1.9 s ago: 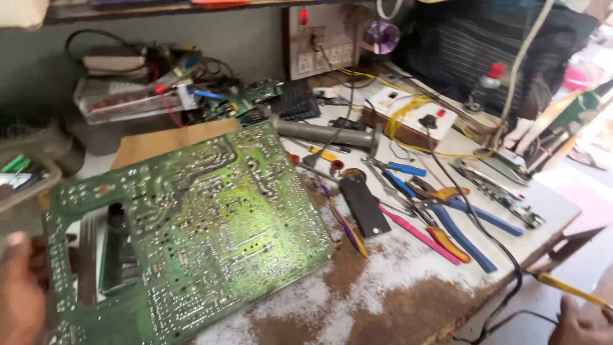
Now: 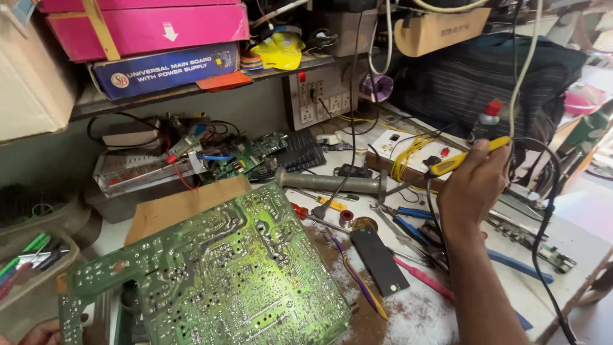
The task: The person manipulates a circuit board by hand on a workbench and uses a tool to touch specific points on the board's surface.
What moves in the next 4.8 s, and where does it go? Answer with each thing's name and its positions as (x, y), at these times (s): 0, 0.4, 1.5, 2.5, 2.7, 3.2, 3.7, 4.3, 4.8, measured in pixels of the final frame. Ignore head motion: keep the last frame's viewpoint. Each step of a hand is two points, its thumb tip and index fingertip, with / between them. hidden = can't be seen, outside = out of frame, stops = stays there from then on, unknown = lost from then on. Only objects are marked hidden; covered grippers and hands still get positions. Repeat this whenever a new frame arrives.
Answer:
large green circuit board: (211, 283) (197, 293) (195, 304) (196, 307) (194, 309) (200, 313) (211, 325) (190, 328) (199, 323)
yellow soldering iron: (445, 166) (382, 173) (366, 177) (371, 176) (348, 185) (340, 196) (357, 252) (309, 258) (336, 277)
left hand: (16, 315)/(65, 323) outside/(58, 334) outside/(57, 341) outside/(60, 341) outside outside outside outside outside
right hand: (480, 141)/(476, 155) (395, 154)/(405, 161) (382, 152)/(387, 163) (385, 155)/(381, 177) (360, 162)/(351, 186) (359, 179)/(347, 196) (376, 255)/(371, 244) (319, 258)/(323, 251) (354, 278)/(353, 272)

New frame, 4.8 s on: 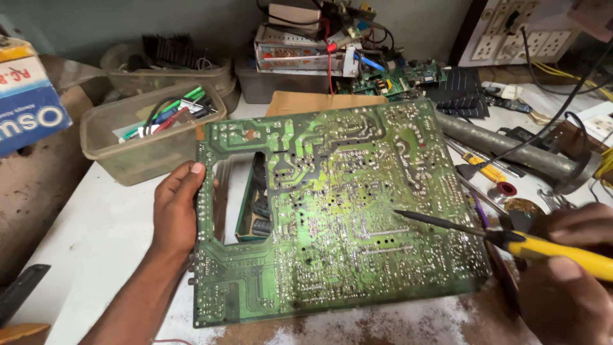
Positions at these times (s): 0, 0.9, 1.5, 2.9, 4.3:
yellow soldering iron: (525, 245) (570, 207) (522, 240) (554, 208) (549, 217)
left hand: (200, 168)/(213, 186) (170, 154)/(216, 177) (175, 154)/(213, 176) (196, 156)/(220, 177) (194, 160)/(218, 180)
right hand: (561, 260)/(558, 252) (600, 211)/(604, 208) (566, 244)/(555, 241) (597, 200)/(589, 209) (587, 210)/(581, 215)

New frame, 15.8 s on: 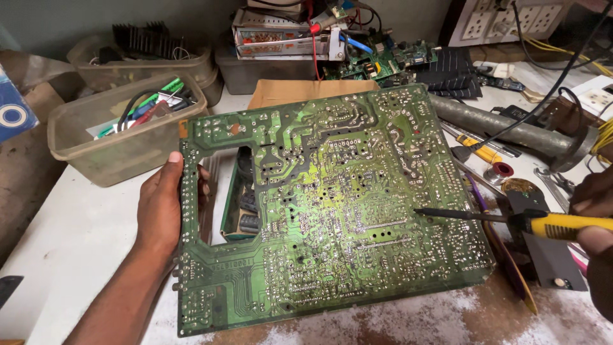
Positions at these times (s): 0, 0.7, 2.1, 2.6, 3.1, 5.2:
yellow soldering iron: (544, 225) (540, 224) (556, 230) (557, 234) (556, 236) hidden
right hand: (591, 232)/(586, 232) (590, 227)/(583, 229) (596, 239)/(593, 236) (595, 244)/(592, 240) (596, 246)/(595, 240) unknown

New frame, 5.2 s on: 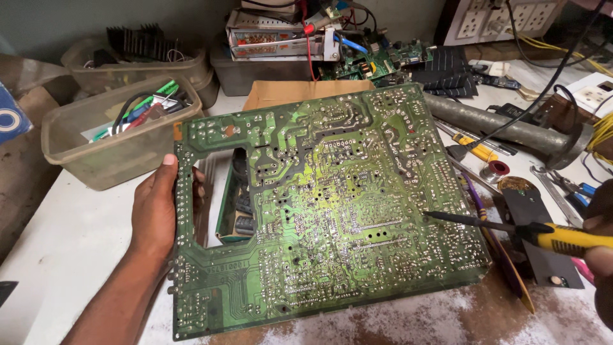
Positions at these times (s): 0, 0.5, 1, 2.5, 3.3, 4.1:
large green circuit board: (321, 205) (319, 204) (322, 202) (302, 206) (289, 193) (317, 199)
yellow soldering iron: hidden hidden (563, 236) (556, 228) (562, 178) (559, 209)
left hand: (167, 156)/(198, 179) (166, 155)/(197, 177) (171, 153)/(201, 174) (179, 168)/(205, 188) (183, 165)/(208, 184) (176, 151)/(197, 167)

